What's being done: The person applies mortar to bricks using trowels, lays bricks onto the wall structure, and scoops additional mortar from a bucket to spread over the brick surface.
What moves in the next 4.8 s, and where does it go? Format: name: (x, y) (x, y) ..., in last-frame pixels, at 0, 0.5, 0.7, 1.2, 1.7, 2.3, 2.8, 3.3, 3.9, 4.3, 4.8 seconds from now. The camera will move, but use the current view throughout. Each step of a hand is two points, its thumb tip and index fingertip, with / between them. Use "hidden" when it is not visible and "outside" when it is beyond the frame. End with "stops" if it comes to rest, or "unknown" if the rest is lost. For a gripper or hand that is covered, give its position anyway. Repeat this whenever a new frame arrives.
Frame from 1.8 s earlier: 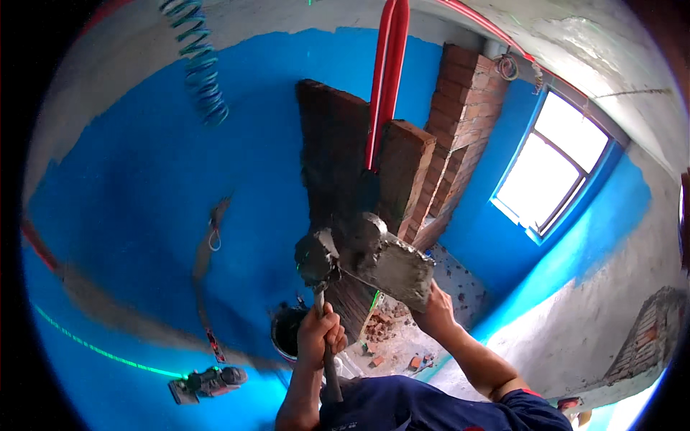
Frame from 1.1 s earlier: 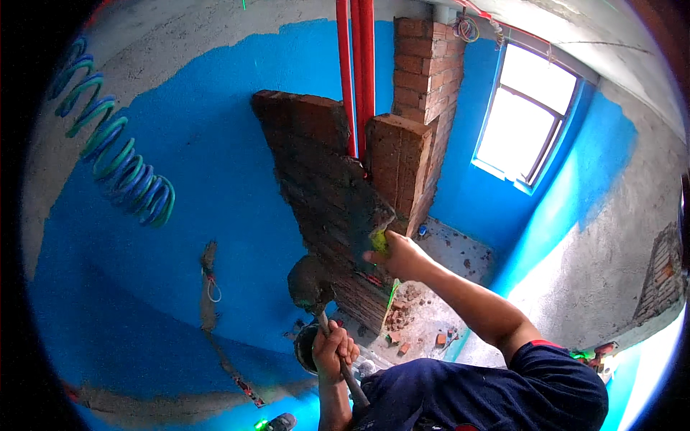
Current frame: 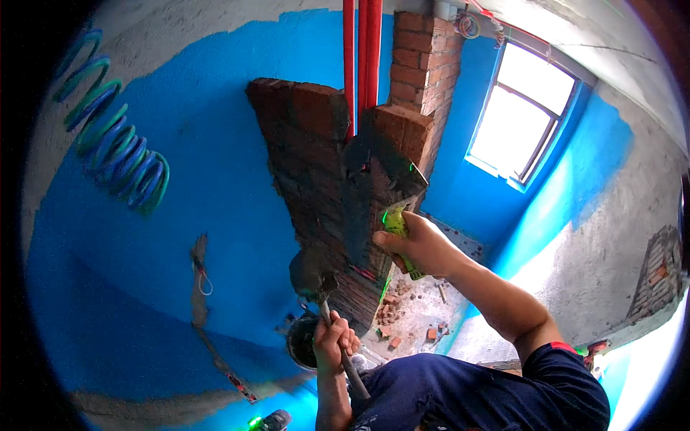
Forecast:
wide plastering trowel with yellow-green handle: (390, 170) (390, 236) (390, 289) (390, 257) (341, 236) (362, 163) (369, 154) (369, 167) (364, 167) (365, 150) (373, 133)
narrow brick trowel with grey handle: (315, 282) (318, 269) (323, 253) (341, 247) (315, 277) (318, 258) (316, 259) (311, 263) stops
left hand: (343, 320)/(338, 320) (341, 316)/(338, 316) (343, 315)/(342, 310) (360, 322)/(353, 325) (339, 318)/(331, 319) (338, 302)/(329, 303) (336, 301)/(328, 306) (334, 304)/(327, 306) (334, 299)/(327, 302) stops
right hand: (376, 238)/(393, 238) (429, 303)/(433, 289) (441, 320)/(432, 309) (437, 291)/(437, 278) (396, 258)/(394, 241) (360, 228)/(368, 215) (357, 225)/(365, 218) (356, 232)/(370, 217) (378, 241)/(386, 223) (374, 207)/(380, 205) (383, 193)/(385, 201)

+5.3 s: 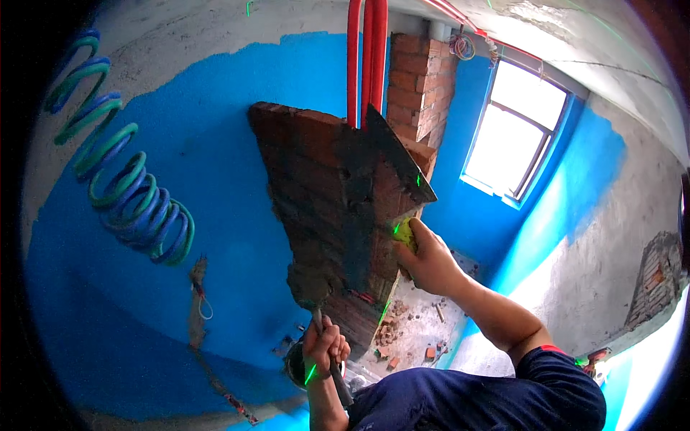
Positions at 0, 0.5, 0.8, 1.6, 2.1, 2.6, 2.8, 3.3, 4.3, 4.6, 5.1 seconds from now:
wide plastering trowel with yellow-green handle: (399, 164) (377, 204) (370, 210) (369, 248) (394, 228) (389, 285) (385, 304) (374, 284) (378, 162) (404, 139) (361, 221)
narrow brick trowel with grey handle: (309, 289) (311, 289) (307, 291) (307, 291) (313, 292) (314, 282) (314, 272) (317, 267) (325, 286) stops
right hand: (394, 245)/(405, 234) (376, 264)/(385, 262) (378, 256)/(380, 264) (377, 286)/(378, 288) (393, 271)/(400, 268) (419, 336)/(421, 324) (418, 348)/(421, 336) (407, 322)/(407, 306) (392, 221)/(396, 224) (393, 229)/(405, 220) (383, 261)/(388, 248)

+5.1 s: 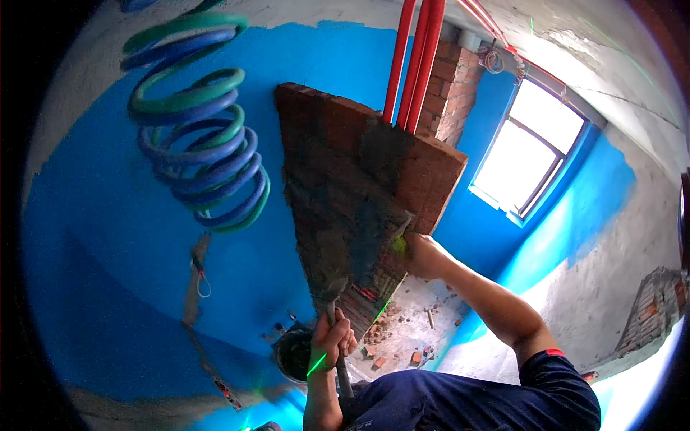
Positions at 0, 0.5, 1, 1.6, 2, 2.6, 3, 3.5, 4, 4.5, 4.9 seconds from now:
wide plastering trowel with yellow-green handle: (379, 215) (380, 185) (404, 160) (431, 158) (433, 161) (396, 221) (388, 241) (419, 220) (429, 255) (447, 320) (444, 345)
narrow brick trowel with grey handle: (331, 278) (326, 276) (326, 273) (328, 277) (328, 278) (325, 277) (323, 277) (324, 277) (323, 268) (365, 258) (439, 267)
left hand: (348, 322)/(341, 321) (342, 321)/(337, 321) (342, 321)/(335, 320) (345, 321)/(339, 322) (343, 321)/(338, 323) (342, 323)/(336, 323) (341, 326)/(335, 323) (342, 325)/(334, 323) (340, 316)/(335, 316) (366, 319)/(361, 318) (421, 332)/(416, 330)
right hand: (396, 259)/(402, 246) (397, 244)/(403, 233) (399, 225)/(409, 211) (435, 230)/(435, 232) (442, 241)/(440, 242) (405, 255)/(406, 262) (397, 277)/(405, 281) (418, 262)/(423, 264) (433, 334)/(438, 331) (465, 360)/(447, 347) (465, 365)/(447, 354)

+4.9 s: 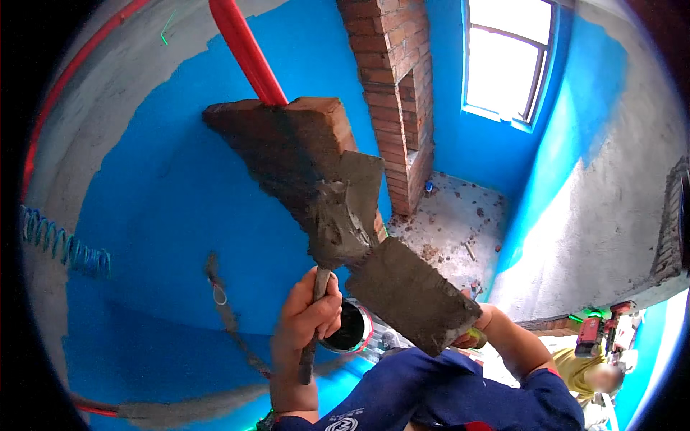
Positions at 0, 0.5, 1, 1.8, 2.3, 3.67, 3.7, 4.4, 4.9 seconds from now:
wide plastering trowel with yellow-green handle: (415, 296) (450, 288) (485, 273) (505, 217) (487, 178) (359, 153) (356, 154) (339, 165) (344, 145)
narrow brick trowel with grey handle: (343, 224) (437, 231) (436, 283) (180, 75) outside outside outside hidden outside
left hand: (336, 295)/(332, 293) (405, 305)/(399, 301) (409, 323)/(404, 312) (187, 92)/(182, 106) outside/(198, 9) outside/(185, 4) outside/(183, 3) outside/(159, 2) outside
right hand: (445, 316)/(422, 306) (453, 323)/(431, 314) (481, 310)/(461, 299) (507, 281)/(492, 269) (486, 242)/(475, 237) (397, 182)/(400, 186) (395, 182)/(398, 186) (380, 185)/(382, 188) (376, 164)/(384, 173)

